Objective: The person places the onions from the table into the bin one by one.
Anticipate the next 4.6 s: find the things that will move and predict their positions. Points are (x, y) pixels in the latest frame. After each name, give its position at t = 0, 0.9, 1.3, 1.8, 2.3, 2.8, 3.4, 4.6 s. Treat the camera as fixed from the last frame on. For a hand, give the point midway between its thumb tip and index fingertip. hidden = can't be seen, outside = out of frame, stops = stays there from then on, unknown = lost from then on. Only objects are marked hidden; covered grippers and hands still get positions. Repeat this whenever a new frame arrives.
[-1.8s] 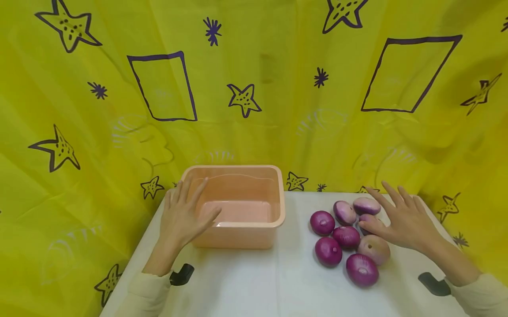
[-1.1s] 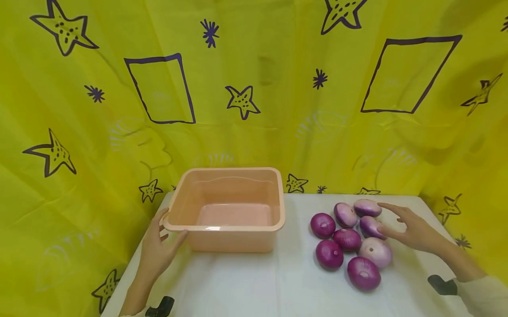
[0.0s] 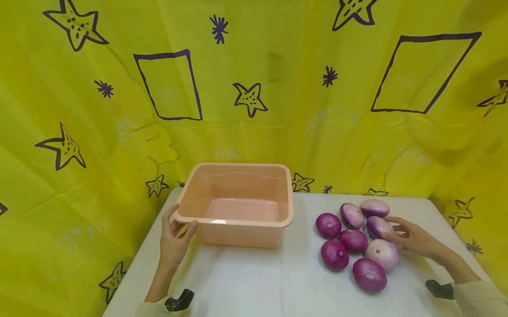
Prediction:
pale purple onion: (380, 229) (386, 207) (377, 182) (364, 174) (322, 166) (282, 164) (243, 173) (231, 218)
right hand: (389, 229) (393, 210) (384, 185) (369, 176) (327, 168) (287, 165) (245, 175) (246, 170)

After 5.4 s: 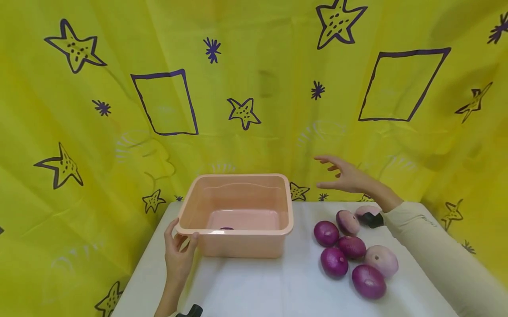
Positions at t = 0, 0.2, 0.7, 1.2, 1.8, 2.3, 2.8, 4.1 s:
pale purple onion: (367, 213) (367, 213) (367, 213) (369, 215) (369, 215) (368, 205) (358, 183) (259, 175)
right hand: (321, 172) (339, 177) (362, 193) (374, 209) (371, 212) (370, 205) (362, 184) (261, 177)

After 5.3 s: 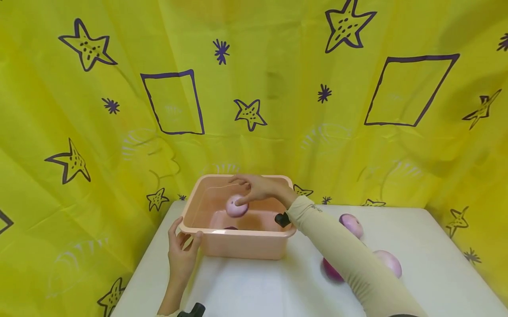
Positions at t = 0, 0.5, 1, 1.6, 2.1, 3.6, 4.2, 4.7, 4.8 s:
pale purple onion: (237, 206) (235, 218) stops
purple and white onion: (351, 225) (351, 225) (351, 225) (351, 225) (351, 225) (350, 211) (335, 183) (294, 178) (285, 178)
right hand: (235, 194) (240, 189) (282, 178) (340, 189) (352, 211) (349, 210) (334, 182) (293, 178) (284, 178)

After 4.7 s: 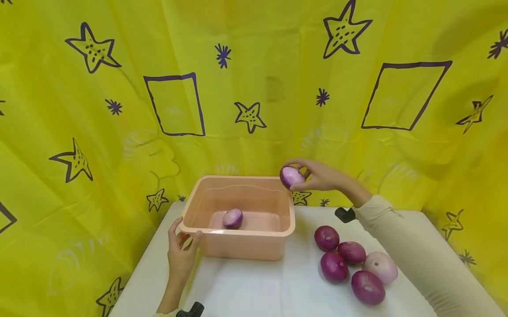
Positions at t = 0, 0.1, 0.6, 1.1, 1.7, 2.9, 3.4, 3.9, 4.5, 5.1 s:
purple and white onion: (292, 178) (283, 178) (247, 186) (237, 193) (264, 223) stops
large pale onion: (381, 268) (381, 268) (381, 268) (381, 268) (381, 268) (381, 268) (381, 268) (381, 268) (381, 263) (384, 247)
right hand: (292, 179) (282, 179) (246, 188) (235, 196) (238, 188) (335, 212) (372, 233) (388, 259) (387, 264) (391, 249)

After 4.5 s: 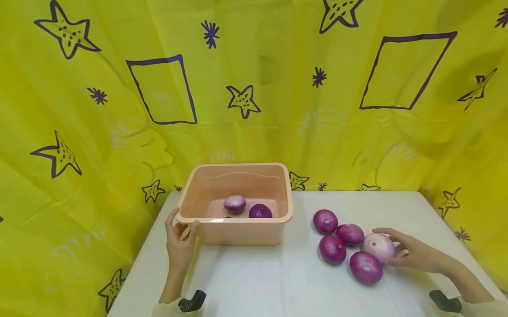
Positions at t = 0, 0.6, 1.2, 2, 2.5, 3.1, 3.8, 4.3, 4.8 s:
large pale onion: (379, 248) (382, 233) (369, 191) (353, 171) (325, 166) (267, 168) (246, 175) (259, 205) (259, 205)
right hand: (384, 245) (388, 231) (375, 191) (359, 171) (330, 166) (273, 166) (249, 174) (250, 169) (261, 167)

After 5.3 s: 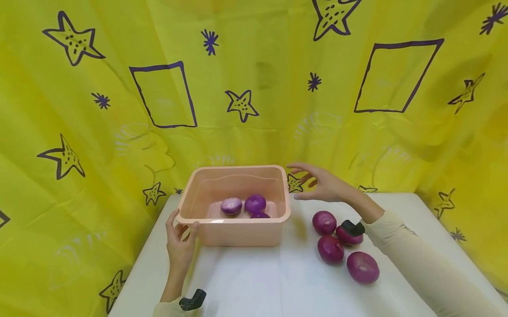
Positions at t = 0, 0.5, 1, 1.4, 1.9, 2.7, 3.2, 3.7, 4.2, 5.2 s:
large dark purple onion: (363, 267) (363, 267) (363, 267) (363, 267) (360, 264) (367, 246) (361, 201) (354, 182) (352, 174) (276, 163)
right hand: (295, 183) (338, 209) (368, 244) (369, 263) (366, 264) (371, 242) (365, 199) (357, 181) (354, 173) (279, 162)

